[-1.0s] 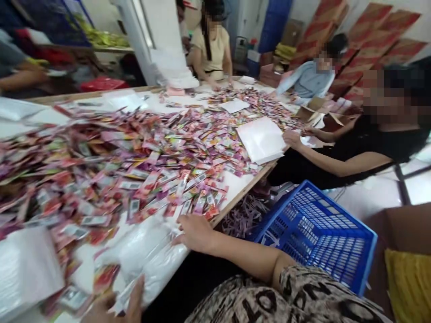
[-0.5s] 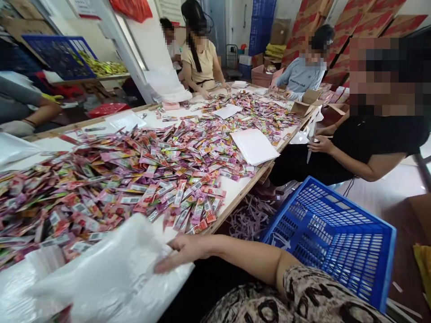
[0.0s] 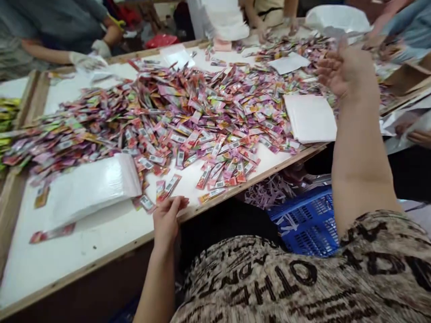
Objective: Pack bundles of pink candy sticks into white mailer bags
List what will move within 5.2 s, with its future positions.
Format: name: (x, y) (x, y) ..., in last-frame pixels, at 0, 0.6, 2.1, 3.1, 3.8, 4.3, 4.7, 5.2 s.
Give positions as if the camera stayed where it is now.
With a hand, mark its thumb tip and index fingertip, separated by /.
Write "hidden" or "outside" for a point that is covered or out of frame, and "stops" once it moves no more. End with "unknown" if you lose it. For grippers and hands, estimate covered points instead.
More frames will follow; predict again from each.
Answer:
filled white mailer bag: (337, 19) (301, 67) stops
bundle of pink candy sticks: hidden hidden (232, 165) (167, 201) (173, 192) (97, 231) (139, 210) (151, 205)
left hand: (180, 197)/(181, 198) (185, 198)/(184, 197) (150, 195)/(152, 196) (180, 195)/(173, 195) (171, 201)/(171, 190) (110, 220)/(105, 221) (140, 218)/(139, 202) (150, 213)/(152, 198)
right hand: (335, 40)/(322, 64) (247, 154)/(250, 153) (219, 171)/(225, 169) (167, 210)/(165, 185) (199, 175)/(194, 175) (145, 177)/(135, 164) (185, 178)/(176, 176) (190, 160)/(192, 160)

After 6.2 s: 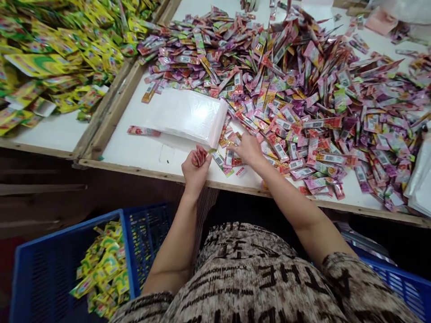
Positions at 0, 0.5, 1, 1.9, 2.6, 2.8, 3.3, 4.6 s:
bundle of pink candy sticks: (199, 157) (203, 157) (203, 157) hidden (212, 151) (218, 153) (216, 153) (256, 170)
right hand: (233, 147)/(242, 140) (231, 141)/(239, 144) (245, 143)/(243, 156) (288, 161)/(286, 157) (280, 173)/(281, 172) (278, 173)/(276, 170) (281, 154)/(284, 153) (276, 173)/(280, 163)

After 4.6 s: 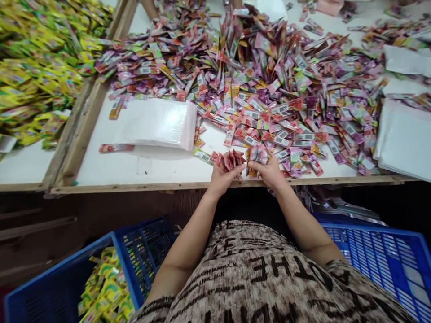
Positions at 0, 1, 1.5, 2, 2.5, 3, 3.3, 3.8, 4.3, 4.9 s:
bundle of pink candy sticks: (229, 161) (251, 166) (232, 157) (188, 152) (195, 154) stops
left hand: (244, 164)/(239, 155) (263, 183)/(258, 158) (253, 163)/(246, 155) (205, 151)/(199, 149) (208, 152)/(205, 151) (205, 153)/(202, 150) stops
right hand: (248, 160)/(252, 151) (246, 178)/(250, 149) (246, 171)/(248, 160) (263, 127)/(260, 124) (303, 69)/(317, 65) (305, 78)/(304, 78) (295, 80)/(300, 77) (292, 110)/(297, 106) (301, 104)/(304, 104) (303, 91)/(308, 93)

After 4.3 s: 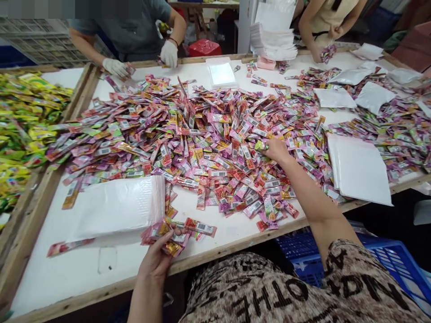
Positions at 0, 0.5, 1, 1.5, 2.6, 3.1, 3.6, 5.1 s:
bundle of pink candy sticks: (166, 237) (167, 237) (213, 229) (233, 236) hidden (168, 244) (170, 244) (203, 248)
left hand: (175, 233)/(173, 226) (176, 233)/(174, 226) (226, 241)/(216, 217) (244, 249)/(232, 234) unknown
right hand: (262, 151)/(265, 150) (259, 146)/(264, 145) (241, 212)/(242, 200) (232, 230)/(223, 204) (273, 215)/(270, 212) (271, 209)/(265, 209) (256, 213)/(253, 211) (209, 236)/(197, 218)

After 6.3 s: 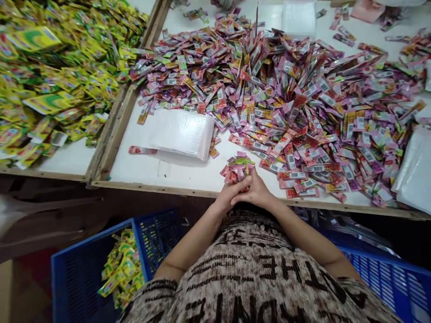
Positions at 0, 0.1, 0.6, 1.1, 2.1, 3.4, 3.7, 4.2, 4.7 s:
bundle of pink candy sticks: (238, 170) (239, 170) (264, 166) (274, 177) hidden (256, 178) (256, 171) stops
white mailer bag: (177, 133) (177, 133) (177, 133) (181, 134) (233, 168) (229, 166) (229, 163) (230, 161) (233, 149)
left hand: (251, 177)/(249, 167) (254, 179)/(252, 168) (211, 147)/(215, 144) (204, 138)/(199, 128) (260, 172)/(258, 175) (248, 173)/(253, 171) (251, 178)/(248, 181) (256, 182)/(251, 185) (259, 183)/(261, 182)
right hand: (229, 200)/(239, 168) (235, 195)/(242, 171) (250, 179)/(254, 172) (262, 187)/(266, 181) unknown

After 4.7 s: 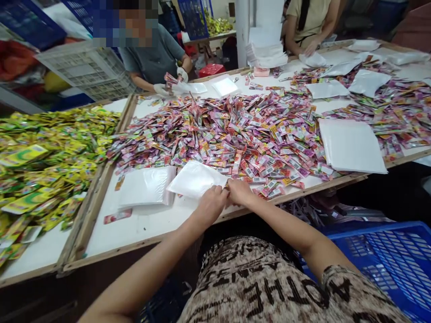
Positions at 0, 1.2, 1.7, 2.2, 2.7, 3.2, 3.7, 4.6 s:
bundle of pink candy sticks: (227, 190) (222, 224) (220, 223) (220, 228) hidden hidden hidden hidden
white mailer bag: (196, 180) (213, 194) (209, 197) (215, 202) (213, 207) (212, 208) (218, 204) (221, 201)
left hand: (225, 199)/(228, 198) (213, 205)/(222, 204) (211, 214)/(216, 209) (217, 223)/(218, 219) (220, 235)/(221, 224) (231, 238)/(234, 230) (224, 259)/(226, 255) (233, 226)/(235, 215)
right hand: (227, 200)/(229, 186) (219, 212)/(223, 213) (215, 234)/(213, 211) (219, 232)/(216, 217) (229, 228)/(226, 220) unknown

